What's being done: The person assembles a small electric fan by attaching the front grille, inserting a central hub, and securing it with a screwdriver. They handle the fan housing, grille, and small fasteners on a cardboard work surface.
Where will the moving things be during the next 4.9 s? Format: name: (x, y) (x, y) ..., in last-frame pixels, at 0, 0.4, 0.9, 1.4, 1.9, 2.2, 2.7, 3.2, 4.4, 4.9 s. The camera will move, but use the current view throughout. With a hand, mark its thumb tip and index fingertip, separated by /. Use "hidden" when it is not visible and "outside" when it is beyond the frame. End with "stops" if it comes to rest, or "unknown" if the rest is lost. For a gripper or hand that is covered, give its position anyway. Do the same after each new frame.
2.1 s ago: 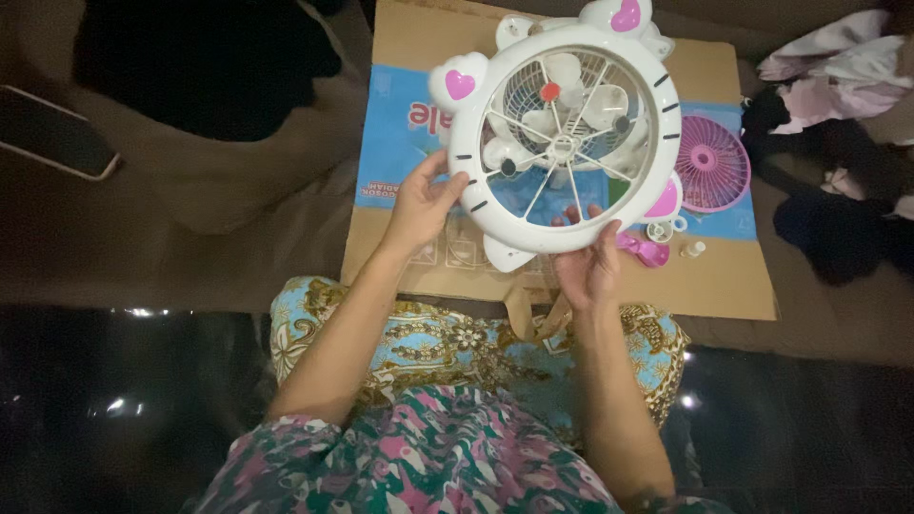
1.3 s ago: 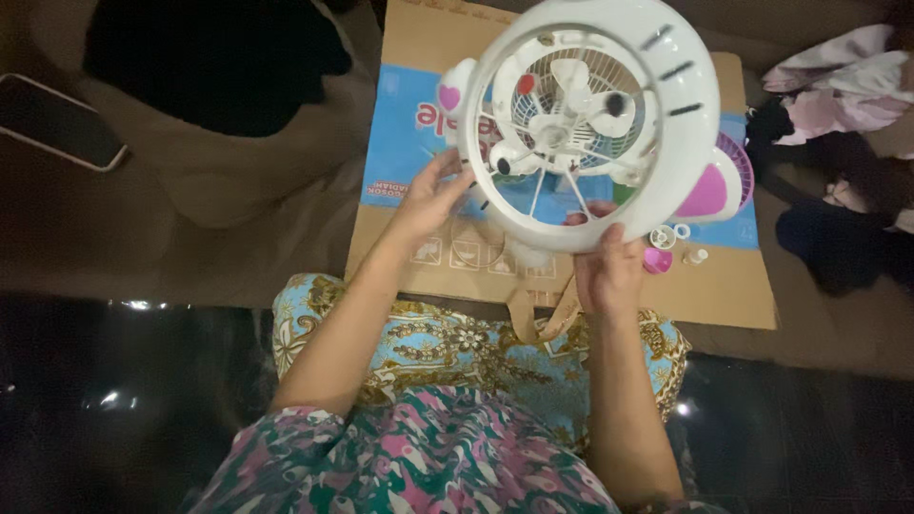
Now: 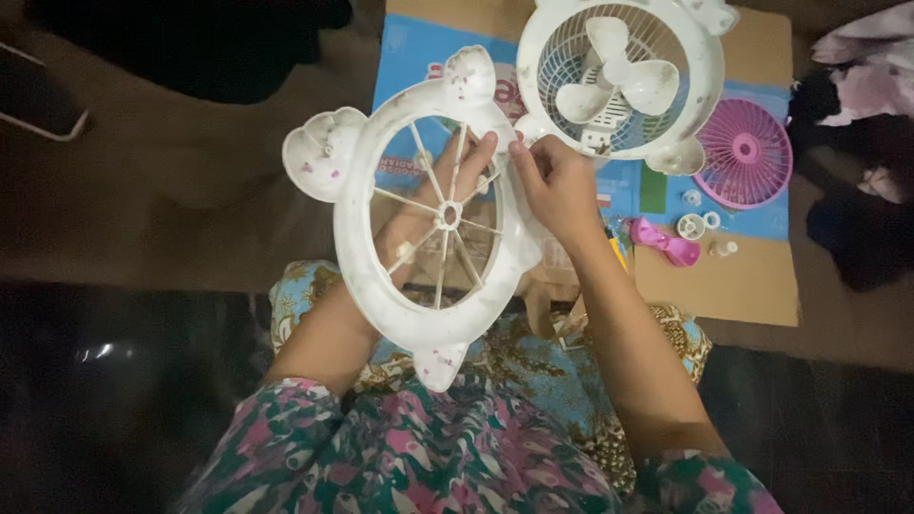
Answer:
white cat-face fan front frame: (448, 216) (445, 214) (446, 215) (443, 215) (446, 219) (448, 223) (450, 220) (446, 215) (457, 213) (501, 196)
left hand: (494, 139)/(500, 135) (499, 138)/(501, 136) (498, 136)/(503, 139) (495, 137)/(503, 138) (488, 151)/(499, 141) (500, 140)/(507, 135) (484, 154)/(493, 139) (501, 145)/(500, 145) (508, 143)/(508, 144) (531, 127)/(518, 95)
right hand: (518, 149)/(532, 167) (527, 149)/(530, 159) (525, 153)/(531, 150) (524, 158)/(537, 147) (525, 155)/(532, 151) (538, 150)/(544, 146) (531, 151)/(535, 140) (531, 151)/(536, 141) (547, 143)/(540, 142) (558, 107)/(540, 101)

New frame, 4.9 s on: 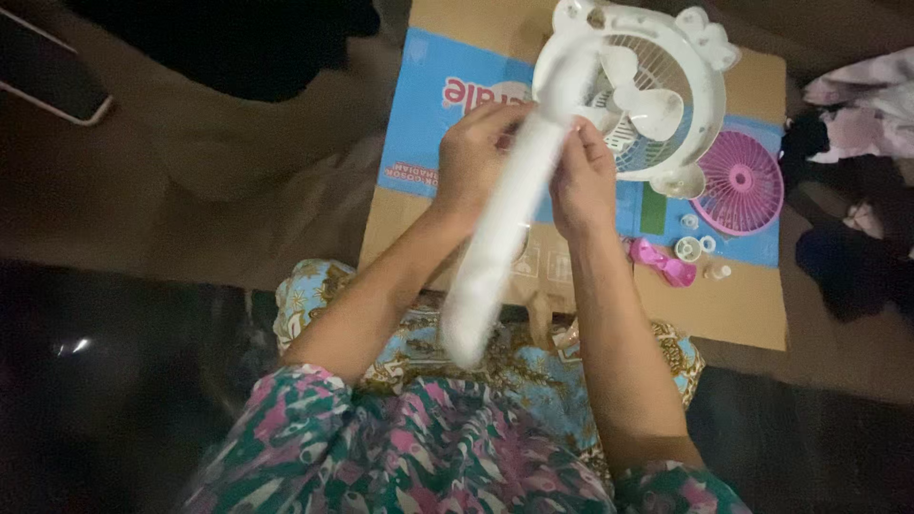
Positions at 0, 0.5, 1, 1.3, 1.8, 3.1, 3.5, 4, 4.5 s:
white cat-face fan front frame: (511, 207) (541, 223) (563, 223) (487, 206) (475, 205) (478, 226) (511, 194) (500, 193) (468, 176)
small white plastic pin: hidden hidden hidden hidden (562, 138) hidden hidden hidden (614, 190)
left hand: (546, 142)/(535, 110) (577, 177)/(572, 126) (557, 147)/(561, 87) (498, 102)/(504, 108) (479, 109)/(481, 115) (496, 125)/(510, 124) (442, 100)/(453, 103) (422, 115)/(433, 122) (390, 114)/(396, 131)
right hand: (571, 124)/(553, 117) (606, 157)/(575, 135) (597, 110)/(576, 100) (567, 93)/(547, 94) (556, 141)/(546, 120) (604, 199)/(589, 205) (642, 179)/(622, 194) (613, 176)/(597, 183) (632, 165)/(607, 160)

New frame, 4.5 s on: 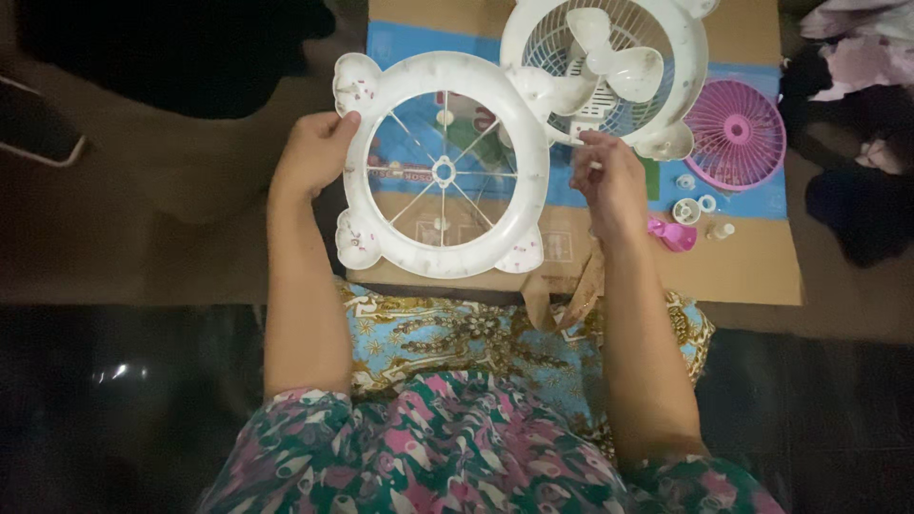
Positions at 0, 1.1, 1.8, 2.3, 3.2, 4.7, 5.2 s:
white cat-face fan front frame: (444, 170) (467, 238) (460, 197) (464, 205) stops
small white plastic pin: (594, 166) hidden (571, 196) (534, 184) (515, 165) (705, 93) (697, 90)
left hand: (356, 117)/(366, 134) (411, 166)/(414, 186) (394, 127)/(380, 137) (519, 185)/(522, 165) (507, 170)/(509, 161) (705, 99)/(701, 90) (694, 91)/(697, 86)
right hand: (609, 138)/(584, 136) (568, 220)/(564, 235) (582, 189)/(575, 172) (548, 181)/(543, 154) (543, 189)/(524, 170) (741, 164)/(748, 167) (753, 155)/(758, 160)

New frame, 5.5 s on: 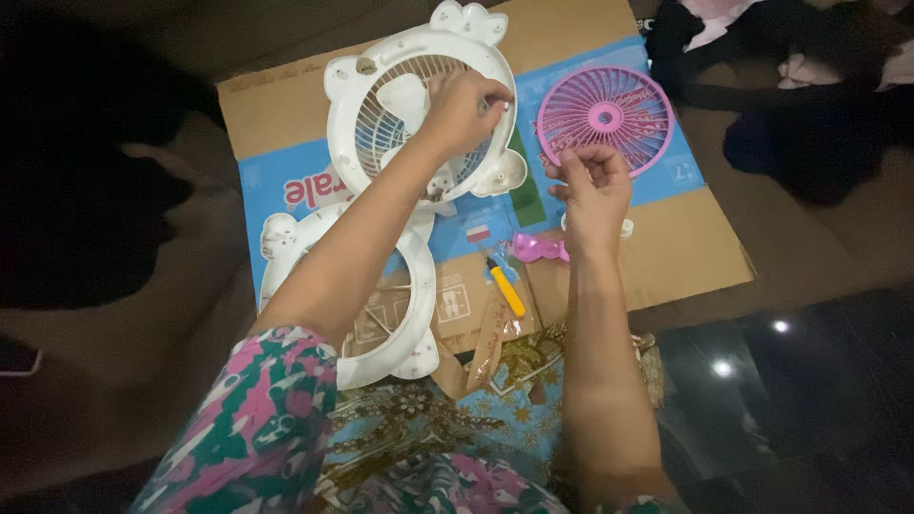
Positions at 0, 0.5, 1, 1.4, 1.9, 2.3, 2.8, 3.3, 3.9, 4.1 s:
pink round fan grille: (606, 120) (606, 120) (606, 120) (606, 120) (606, 120) (606, 120) (606, 120) (607, 114) (592, 51) (502, 132)
small white plastic pin: (506, 106) (507, 106) (536, 219) hidden hidden hidden hidden hidden hidden hidden
left hand: (501, 107)/(508, 102) (505, 114)/(506, 106) (536, 224)/(534, 214) (541, 227)/(541, 219) (372, 273)/(373, 257) (236, 267)/(232, 258) (240, 254)/(240, 246) (230, 262)/(233, 255) stops
right hand: (568, 153)/(577, 153) (565, 152)/(574, 150) (581, 175)/(582, 173) (572, 210)/(569, 204) (554, 184)/(558, 185) (540, 173)/(528, 182) (586, 146)/(638, 117) (606, 129)/(699, 130) (657, 112)/(672, 97) (557, 179)/(569, 162)

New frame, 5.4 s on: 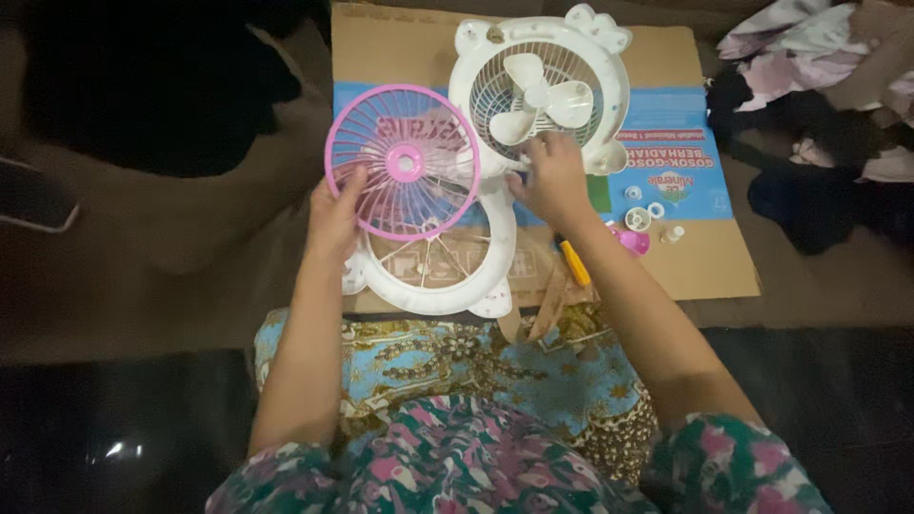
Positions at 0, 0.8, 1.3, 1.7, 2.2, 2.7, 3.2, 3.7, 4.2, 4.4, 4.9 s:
white cat-face fan front frame: (431, 233) (431, 233) (431, 233) (431, 233) (430, 229) (496, 150) (464, 189) (445, 227) (450, 265) (448, 238) (430, 227)
pink round fan grille: (404, 161) (382, 157) (376, 126) (349, 128) (343, 120) (252, 89) (318, 112) (363, 150) (363, 200) (357, 172) (332, 157)
white fan housing with blades: (538, 97) (591, 87) (574, 90) (563, 93) stops
left hand: (362, 173)/(367, 163) (343, 169)/(348, 161) (346, 134)/(350, 126) (326, 135)/(328, 126) (316, 133)/(319, 123) (212, 129)/(229, 105) (268, 142)/(285, 124) (315, 169)/(325, 163) (317, 201)/(332, 198) (306, 180)/(320, 175) (289, 165)/(300, 156)
right hand: (515, 178)/(524, 153) (572, 158)/(571, 149) (557, 163)/(562, 141) (464, 275)/(468, 238) (429, 324)/(430, 289) (554, 215)/(552, 194) (590, 173)/(546, 191) (549, 198)/(524, 209) (552, 265)/(536, 256) (549, 242)/(536, 239) (525, 209)/(515, 201)

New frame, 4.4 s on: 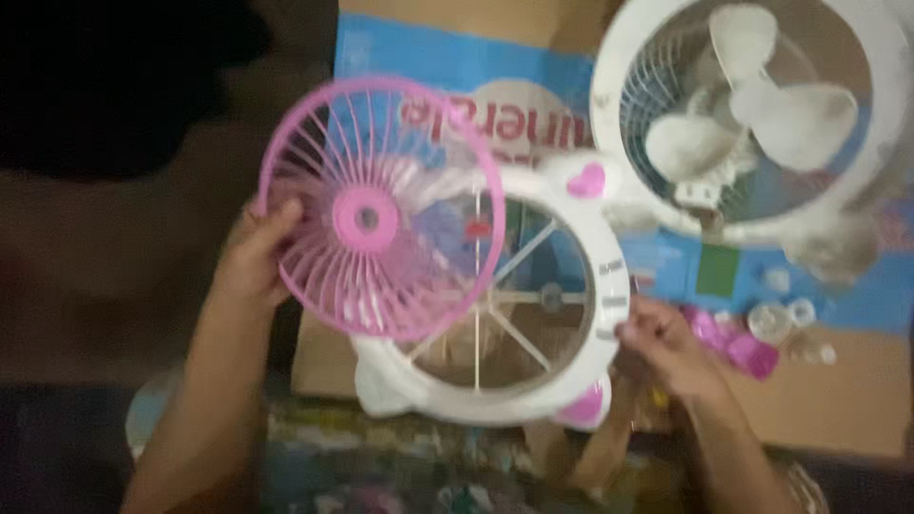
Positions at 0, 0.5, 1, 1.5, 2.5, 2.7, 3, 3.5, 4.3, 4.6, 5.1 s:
white cat-face fan front frame: (483, 297) (464, 293) (466, 296) (508, 282) (511, 277) (493, 268) (483, 297) (482, 297) (475, 288) (475, 300) (456, 308)
pink round fan grille: (371, 214) (345, 190) (351, 190) (337, 171) (396, 247) (399, 250) (396, 246) (385, 247) (392, 244) (393, 239) (426, 274)
left hand: (292, 208)/(317, 194) (263, 200)/(285, 180) (264, 204)/(281, 180) (246, 188)/(273, 164) (307, 228)/(336, 214) (318, 227)/(342, 213) (316, 223)/(336, 213) (298, 229)/(323, 211) (310, 223)/(333, 211) (312, 221)/(333, 207) (368, 242)/(384, 237)
right hand: (620, 330)/(600, 316) (603, 292)/(588, 272) (541, 447)/(575, 422) (597, 370)/(603, 328) (492, 175)/(495, 148) (473, 196)/(452, 165) (448, 239)/(423, 179) (441, 214)/(432, 169) (418, 205)/(422, 178) (443, 203)/(458, 175) (539, 337)/(572, 323)

